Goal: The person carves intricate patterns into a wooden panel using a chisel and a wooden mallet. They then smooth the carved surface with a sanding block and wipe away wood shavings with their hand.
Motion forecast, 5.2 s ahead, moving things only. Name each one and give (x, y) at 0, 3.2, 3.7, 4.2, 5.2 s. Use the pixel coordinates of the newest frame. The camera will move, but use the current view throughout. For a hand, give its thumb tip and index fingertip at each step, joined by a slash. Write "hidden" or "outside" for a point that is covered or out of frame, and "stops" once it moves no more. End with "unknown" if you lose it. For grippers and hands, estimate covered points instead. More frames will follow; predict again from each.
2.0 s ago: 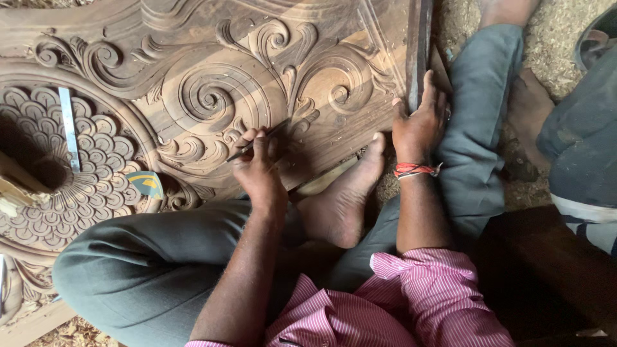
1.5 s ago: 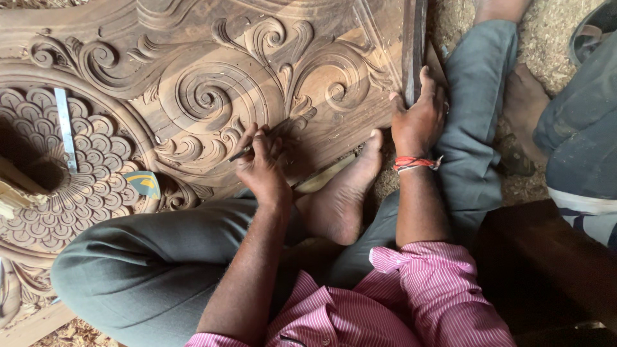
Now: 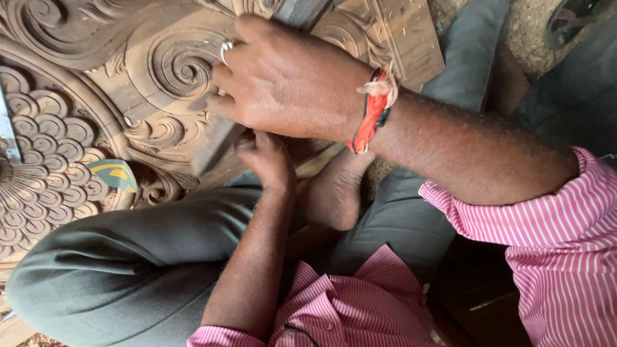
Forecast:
dark wooden mallet bar: (275, 43) (228, 63) (305, 69) (373, 73) (418, 94)
left hand: (257, 116)/(271, 127) (273, 82)/(260, 72) (294, 80)/(277, 66) (314, 80)/(299, 62) unknown
right hand: (245, 107)/(242, 96) (304, 77)/(324, 64) unknown

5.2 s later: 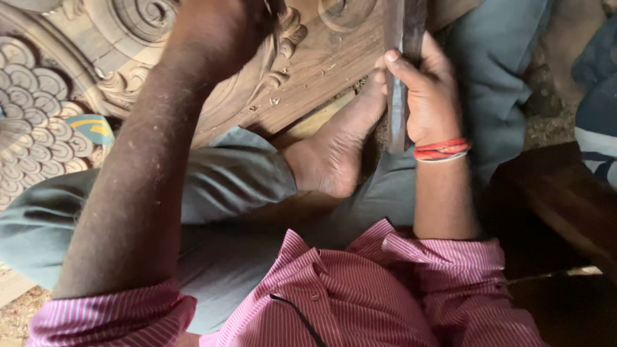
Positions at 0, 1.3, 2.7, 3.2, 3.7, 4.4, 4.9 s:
dark wooden mallet bar: (405, 39) (395, 34) (401, 45) (400, 28) (397, 26) (363, 35) (362, 45)
thin steel carving chisel: hidden hidden (185, 107) (294, 45) (313, 28) (308, 19) (319, 25)
right hand: (392, 54)/(395, 40) (372, 57)/(402, 4) (378, 64)/(383, 63) (378, 71)/(386, 51) (374, 76)/(408, 18) (372, 93)/(392, 32) (373, 105)/(402, 43)

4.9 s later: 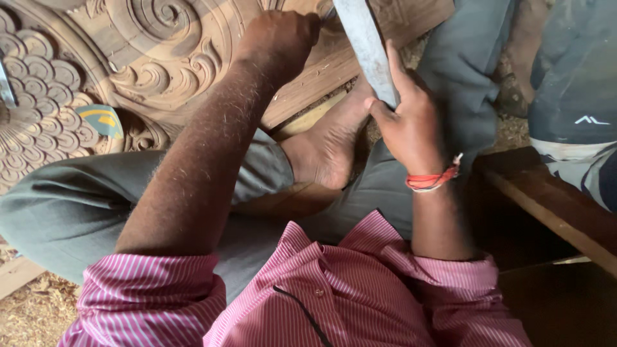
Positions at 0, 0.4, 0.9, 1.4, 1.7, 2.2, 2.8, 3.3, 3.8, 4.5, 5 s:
dark wooden mallet bar: (364, 39) (385, 44) (378, 57) (393, 87) (384, 84) (409, 109) (392, 121) (389, 99) (379, 74) (336, 46) (376, 49)
thin steel carving chisel: (321, 21) (335, 28) (344, 44) (345, 60) (343, 69) (345, 78) (339, 93) (322, 88) (288, 15) (295, 22) (308, 21)
left hand: (301, 34)/(308, 29) (317, 36)/(318, 37) (327, 49)/(322, 51) (331, 58)/(330, 60) (334, 67)/(330, 71) (334, 73)/(327, 77) (321, 86)/(319, 85) (314, 83)/(312, 82) (294, 44)/(280, 33) (286, 58)/(282, 36) (292, 44)/(299, 30)
right hand: (373, 98)/(403, 38) (373, 106)/(406, 55) (367, 119)/(404, 64) (366, 129)/(414, 89) (356, 135)/(408, 95) (359, 144)/(412, 112) (341, 153)/(391, 125) (353, 140)/(396, 109) (339, 131)/(389, 95) (350, 100)/(374, 42) (361, 90)/(391, 26)

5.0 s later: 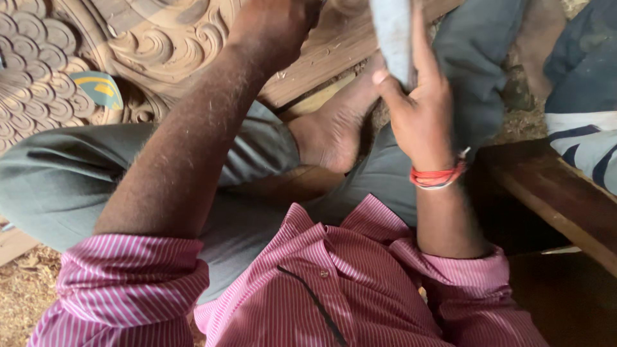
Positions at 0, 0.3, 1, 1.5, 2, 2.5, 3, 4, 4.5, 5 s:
dark wooden mallet bar: (393, 34) (398, 34) (393, 59) (394, 74) (400, 54) (368, 49) (340, 47) outside (351, 11) (393, 76)
thin steel carving chisel: (321, 4) (328, 4) (341, 31) (349, 48) (290, 57) (221, 67) (231, 60) (281, 24) (221, 34) (151, 45)
left hand: (303, 28)/(311, 13) (309, 29)/(316, 20) (322, 36)/(323, 35) (323, 44)/(319, 49) (291, 75)/(294, 71) (235, 64)/(222, 59) (243, 59)/(226, 57) (272, 33)/(271, 18) (289, 57)/(288, 54) (161, 55)/(150, 41)
right hand: (374, 77)/(411, 9) (377, 79)/(418, 18) (378, 101)/(423, 58) (364, 118)/(407, 81) (366, 109)/(409, 74) (342, 101)/(386, 60) (321, 105)/(363, 53) (324, 41)/outside (357, 87)/(377, 33) (376, 82)/(373, 87)

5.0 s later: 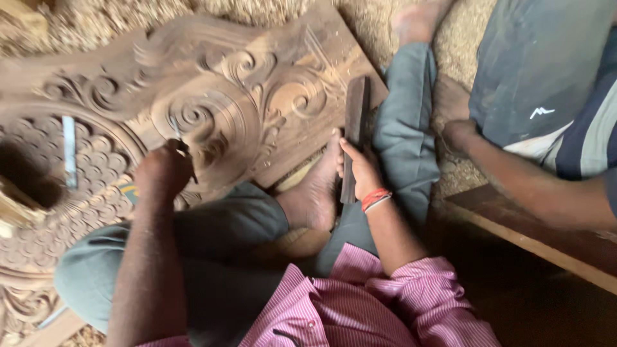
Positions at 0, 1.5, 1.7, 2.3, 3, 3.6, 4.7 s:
dark wooden mallet bar: (354, 135) (258, 136) (247, 144) (244, 141) stops
thin steel carving chisel: (182, 147) (220, 168) (220, 168) (220, 168) hidden hidden hidden
green and yellow sandpaper piece: (129, 192) (129, 192) (150, 230) (263, 219) hidden hidden hidden
left hand: (188, 153)/(182, 146) (119, 194)/(115, 194) (129, 203)/(119, 204) (258, 196)/(257, 194) (187, 144)/(155, 143) (186, 140)/(154, 139) (188, 139)/(157, 139)
right hand: (341, 141)/(342, 146) (274, 187)/(269, 155) (269, 198)/(265, 174) (268, 215)/(258, 205) (303, 114)/(299, 101) (283, 111)/(274, 100) (310, 135)/(304, 114)

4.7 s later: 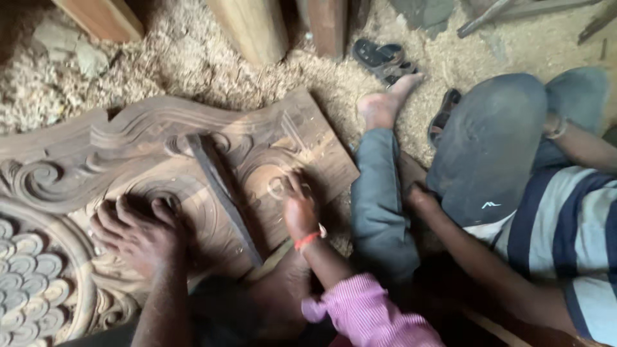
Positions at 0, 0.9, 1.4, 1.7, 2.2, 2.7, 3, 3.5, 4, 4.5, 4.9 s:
dark wooden mallet bar: (226, 200) (226, 200) (226, 200) (226, 200) (226, 200) (226, 200) (226, 200) (226, 200) (230, 191) (230, 195) (209, 192)
green and yellow sandpaper piece: hidden hidden (276, 187) (265, 170) (270, 197) hidden hidden hidden (280, 182) stops
left hand: (157, 197)/(116, 197) (152, 197)/(110, 194) (151, 200)/(111, 198) (150, 198)/(109, 197) (154, 198)/(114, 197) (153, 197)/(113, 197) (157, 194)/(117, 194) (156, 198)/(115, 197) (232, 196)/(206, 177) (254, 227)/(239, 196) (227, 226)/(222, 192)
right hand: (287, 190)/(282, 169) (281, 181)/(275, 160) (280, 204)/(274, 186) (273, 192)/(259, 176) (270, 196)/(261, 180) (273, 195)/(261, 181) (283, 195)/(273, 184) (293, 192)/(295, 172) (289, 197)/(288, 179) (284, 205)/(285, 190) (286, 199)/(285, 179)

